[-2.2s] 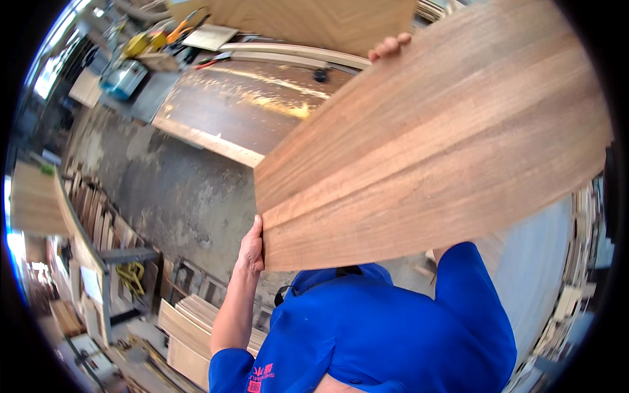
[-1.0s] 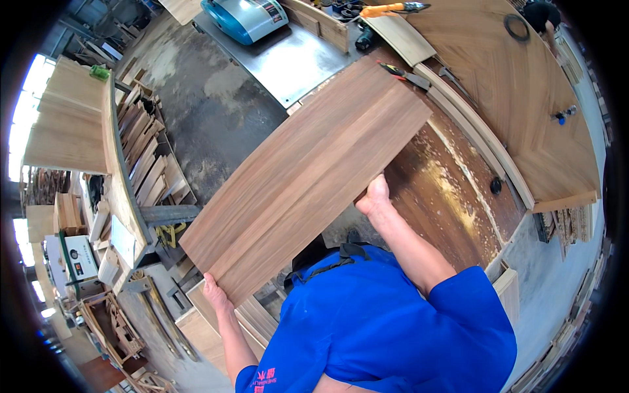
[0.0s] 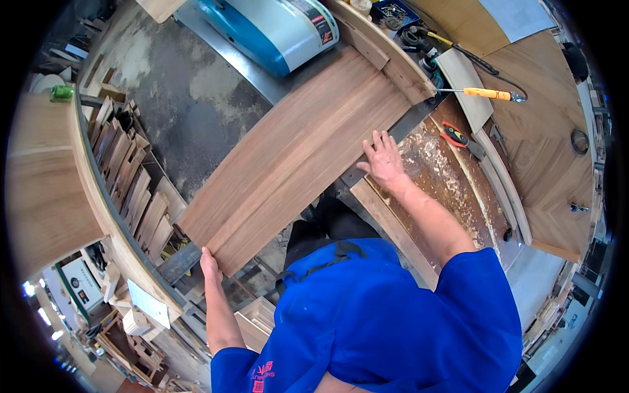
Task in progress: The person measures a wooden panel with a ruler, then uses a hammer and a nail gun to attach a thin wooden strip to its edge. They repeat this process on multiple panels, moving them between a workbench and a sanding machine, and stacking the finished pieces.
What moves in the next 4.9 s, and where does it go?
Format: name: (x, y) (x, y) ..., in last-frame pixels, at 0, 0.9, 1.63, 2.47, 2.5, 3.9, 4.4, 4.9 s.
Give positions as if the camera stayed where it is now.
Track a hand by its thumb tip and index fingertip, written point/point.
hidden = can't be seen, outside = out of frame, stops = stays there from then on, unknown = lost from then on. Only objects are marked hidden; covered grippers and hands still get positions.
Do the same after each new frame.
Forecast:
rectangular brown wooden panel: (300, 157) (282, 142) (254, 109) (211, 97) (210, 98) (170, 74) (173, 64) (184, 57)
left hand: (202, 247)/(211, 245) (187, 231)/(197, 230) (212, 176)/(183, 164) (246, 116)/(235, 97) (245, 116)/(235, 97) (221, 79)/(218, 58) (210, 70)/(200, 48) (161, 77)/(144, 73)
right hand: (360, 165)/(367, 140) (339, 147)/(349, 128) (336, 97)/(339, 85) (381, 62)/(391, 60) (380, 62)/(391, 60) (383, 66)/(393, 60) (382, 57)/(397, 49) (260, 75)/(281, 47)

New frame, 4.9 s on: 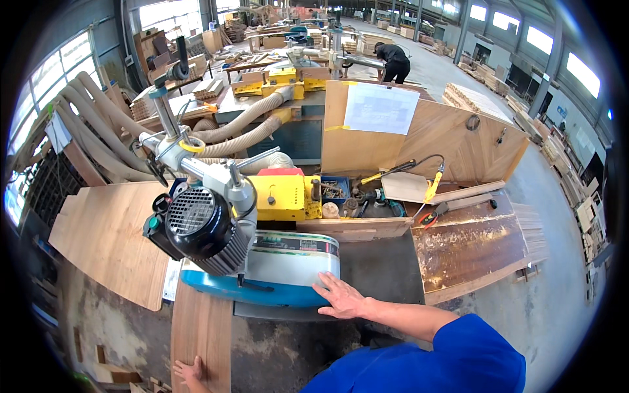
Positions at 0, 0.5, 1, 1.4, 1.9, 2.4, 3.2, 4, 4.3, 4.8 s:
rectangular brown wooden panel: (202, 332) (188, 335) (199, 342) (227, 336) (325, 323) (399, 303) (407, 270) (402, 267) (392, 268) (373, 273)
left hand: (200, 360)/(176, 362) (186, 358)/(159, 357) (196, 368)/(190, 367) (225, 364)/(233, 368) (339, 343)/(342, 345) (355, 341)/(360, 343) (373, 296)/(380, 307) (339, 297)/(344, 309) (320, 298)/(324, 308) (336, 304)/(321, 313)
right hand: (322, 310)/(316, 283) (325, 306)/(316, 283) (325, 308)/(315, 284) (327, 309)/(316, 287) (429, 320)/(428, 311) (476, 300)/(476, 297) (481, 275)/(481, 275) (462, 289)/(462, 271) (447, 291)/(446, 274) (435, 295)/(435, 277)

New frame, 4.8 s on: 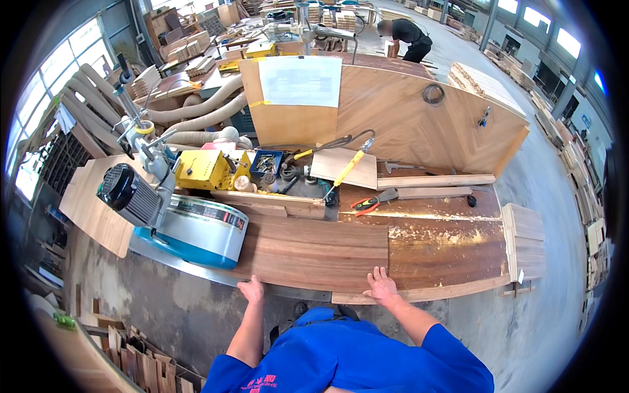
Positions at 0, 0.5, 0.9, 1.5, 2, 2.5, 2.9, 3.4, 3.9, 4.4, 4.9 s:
rectangular brown wooden panel: (295, 253) (273, 251) (266, 246) (260, 246) (254, 252) (253, 248) (258, 246) (253, 249) (127, 232) (123, 230) (122, 230)
left hand: (254, 276)/(242, 282) (270, 285)/(262, 286) (273, 285)/(276, 286) (282, 285)/(289, 285) (275, 287)/(280, 287) (262, 284)/(267, 284) (239, 275)/(251, 281) (221, 272)/(234, 279) (205, 271)/(218, 273) (191, 267)/(202, 269) (177, 264)/(188, 266)
right hand: (364, 294)/(370, 274) (343, 293)/(349, 273) (324, 291)/(332, 271) (330, 296)/(342, 277) (337, 305)/(344, 281) (335, 303)/(341, 281) (333, 300)/(344, 281) (328, 296)/(343, 286) (328, 296)/(344, 288) stops

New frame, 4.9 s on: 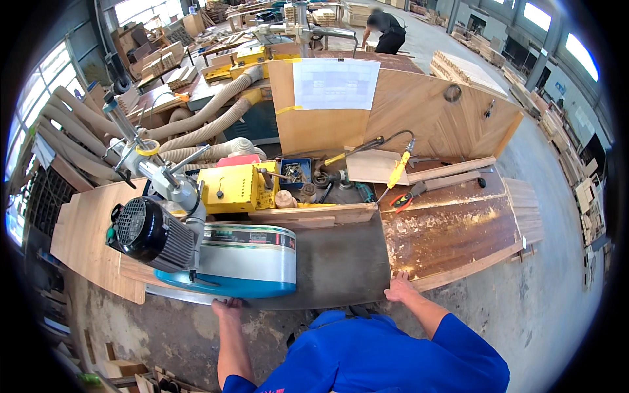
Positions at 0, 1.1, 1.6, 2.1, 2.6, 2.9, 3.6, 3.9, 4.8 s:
rectangular brown wooden panel: (140, 272) (143, 262) (141, 259) (114, 254) (123, 275) (157, 299) (294, 309) (307, 317) (312, 322)
left hand: (213, 297)/(224, 297) (189, 293)/(190, 300) (184, 281)/(183, 301) (173, 286)/(176, 296) (166, 301)/(171, 304) (196, 321)/(203, 322) (278, 346)/(282, 342) (300, 363)/(309, 356) (336, 339)/(346, 330)
right hand: (386, 291)/(396, 280) (376, 295)/(378, 274) (383, 294)/(384, 275) (380, 298)/(383, 279) (373, 301)/(379, 280) (365, 303)/(374, 279) (376, 314)/(359, 294) (372, 295)/(356, 287) (343, 260)/(325, 256)

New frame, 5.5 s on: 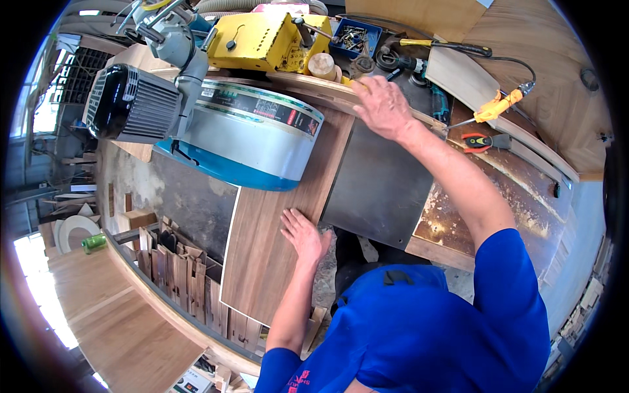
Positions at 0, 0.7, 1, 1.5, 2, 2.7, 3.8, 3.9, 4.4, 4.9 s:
rectangular brown wooden panel: (277, 211) (240, 221) (229, 219) (213, 223) (195, 217) (190, 195) (183, 182) (185, 185) (225, 194) (321, 205)
left hand: (324, 232)/(293, 211) (282, 212)/(267, 197) (274, 210)/(272, 190) (264, 199)/(261, 194) (249, 192)/(243, 183) (209, 188)/(191, 175) (173, 196)/(155, 198) (175, 201)/(159, 204) (210, 206)/(213, 206) (327, 226)/(320, 222)
right hand: (359, 105)/(356, 90) (363, 111)/(371, 104) (366, 112)/(373, 104) (368, 115)/(373, 102) (373, 116)/(375, 101) (374, 111)/(383, 102) (383, 114)/(391, 101) (383, 112)/(390, 100) (375, 108)/(380, 85) (428, 238)/(445, 223)

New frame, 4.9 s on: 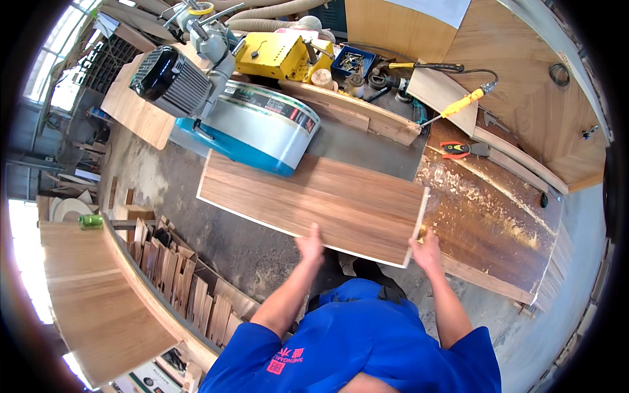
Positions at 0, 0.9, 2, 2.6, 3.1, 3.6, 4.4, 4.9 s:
rectangular brown wooden panel: (313, 203) (401, 195) (378, 176) (366, 161) (355, 141) (333, 121) (289, 127) (281, 115)
left hand: (317, 225)/(310, 223) (345, 207)/(347, 223) (302, 181)/(307, 193) (338, 312)/(331, 316) (360, 304)/(349, 311) (364, 306)/(352, 309) stops
right hand: (411, 240)/(429, 227) (486, 252)/(492, 251) (433, 252)/(437, 225) (419, 237)/(425, 207) (409, 222)/(414, 190) (400, 200)/(403, 171) (360, 181)/(364, 156) (376, 188)/(389, 168)

